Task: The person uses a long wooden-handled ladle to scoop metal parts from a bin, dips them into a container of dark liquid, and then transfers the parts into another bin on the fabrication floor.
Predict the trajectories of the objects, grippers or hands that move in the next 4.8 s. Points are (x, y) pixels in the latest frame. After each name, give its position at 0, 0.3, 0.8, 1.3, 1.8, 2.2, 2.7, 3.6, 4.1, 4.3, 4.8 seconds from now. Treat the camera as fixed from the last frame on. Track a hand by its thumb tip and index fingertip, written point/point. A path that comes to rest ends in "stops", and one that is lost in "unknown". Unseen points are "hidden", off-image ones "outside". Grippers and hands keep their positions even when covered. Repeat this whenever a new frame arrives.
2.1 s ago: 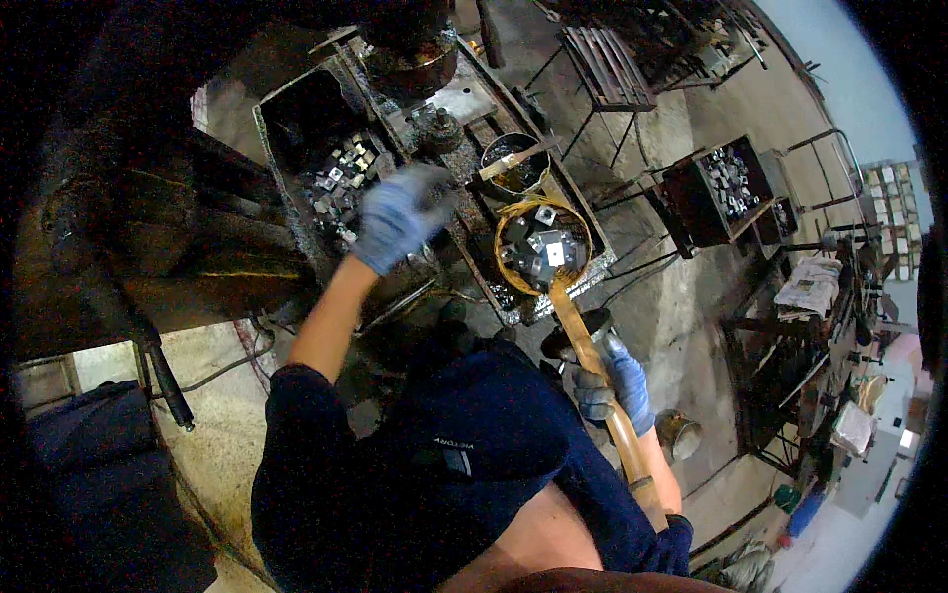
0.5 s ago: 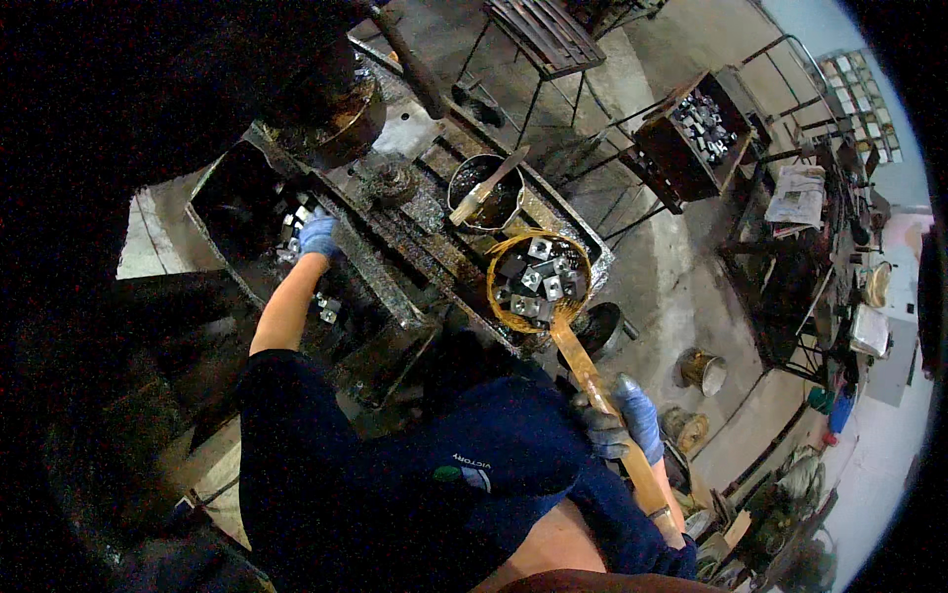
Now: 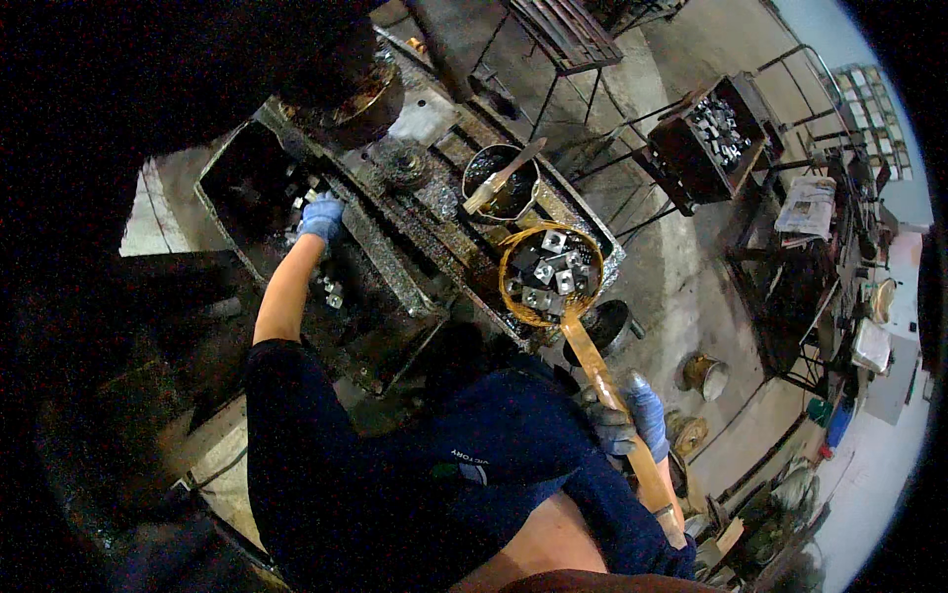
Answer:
wooden-handled ladle with yellow basket: (576, 334) (572, 339) (574, 341) (578, 348) (580, 343) (592, 347) (606, 371) (607, 377) (585, 374) (576, 375) (577, 371)
handful of square metal parts: hidden hidden hidden hidden hidden (323, 222) (581, 311) hidden hidden hidden hidden
left hand: (332, 216)/(333, 206) (344, 217)/(343, 204) (351, 213)/(335, 213) (347, 221)/(339, 216) (350, 226)/(337, 216) (334, 233)/(316, 216) (566, 320)/(572, 284) (467, 262)/(470, 239) (366, 276)/(359, 265) (370, 278)/(369, 270) (369, 269)/(367, 262)
right hand: (637, 372)/(590, 395) (634, 376)/(587, 397) (636, 379)/(587, 401) (636, 377)/(595, 404) (637, 379)/(598, 402) (643, 370)/(609, 398) (647, 380)/(622, 406) (649, 379)/(622, 407) (644, 391)/(602, 420) (633, 391)/(593, 421) (636, 393)/(592, 418)

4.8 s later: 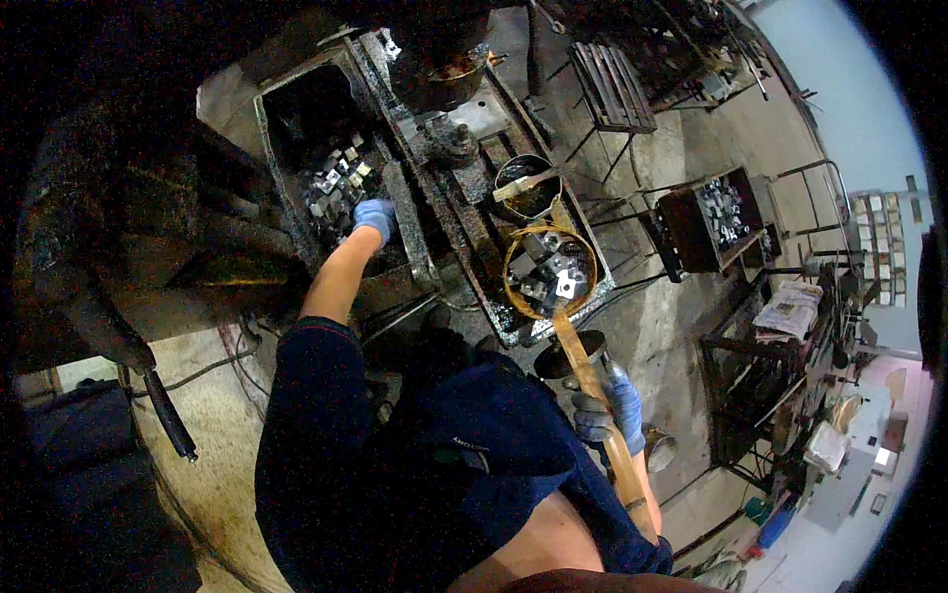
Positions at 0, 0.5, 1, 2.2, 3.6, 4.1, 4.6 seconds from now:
wooden-handled ladle with yellow basket: (566, 331) (568, 320) (560, 318) (584, 333) (599, 337) (606, 364) (580, 363)
handful of square metal parts: hidden hidden hidden (331, 166) (451, 189) hidden hidden
left hand: (383, 226)/(383, 219) (361, 201)/(360, 190) (363, 190)/(362, 174) (344, 175)/(338, 160) (453, 190)/(451, 175) (606, 302)/(612, 286) (587, 362)/(594, 366)
right hand: (616, 362)/(571, 380) (616, 347)/(576, 369) (608, 354)/(567, 372) (620, 358)/(588, 380) (644, 371)/(608, 384) (645, 397)/(619, 414) (619, 421)/(595, 437)

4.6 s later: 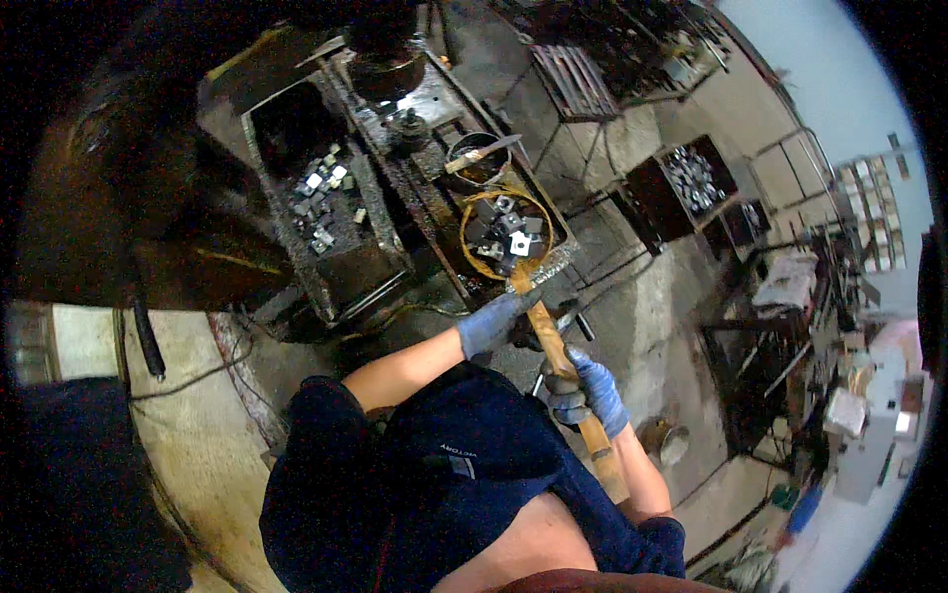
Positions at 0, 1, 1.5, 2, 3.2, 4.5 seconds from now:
wooden-handled ladle with yellow basket: (529, 295) (708, 507) (689, 583) (662, 579) (619, 579) (616, 577)
left hand: (540, 298)/(552, 308) (696, 514)/(690, 517) (696, 539)/(692, 537) (676, 556)/(676, 551) (657, 576)/(657, 577) (661, 572)/(661, 572)
right hand: (575, 347)/(553, 369) (691, 551)/(678, 550) outside/(667, 592) (653, 587)/(650, 581) (615, 579)/(608, 574) (614, 574)/(605, 570)

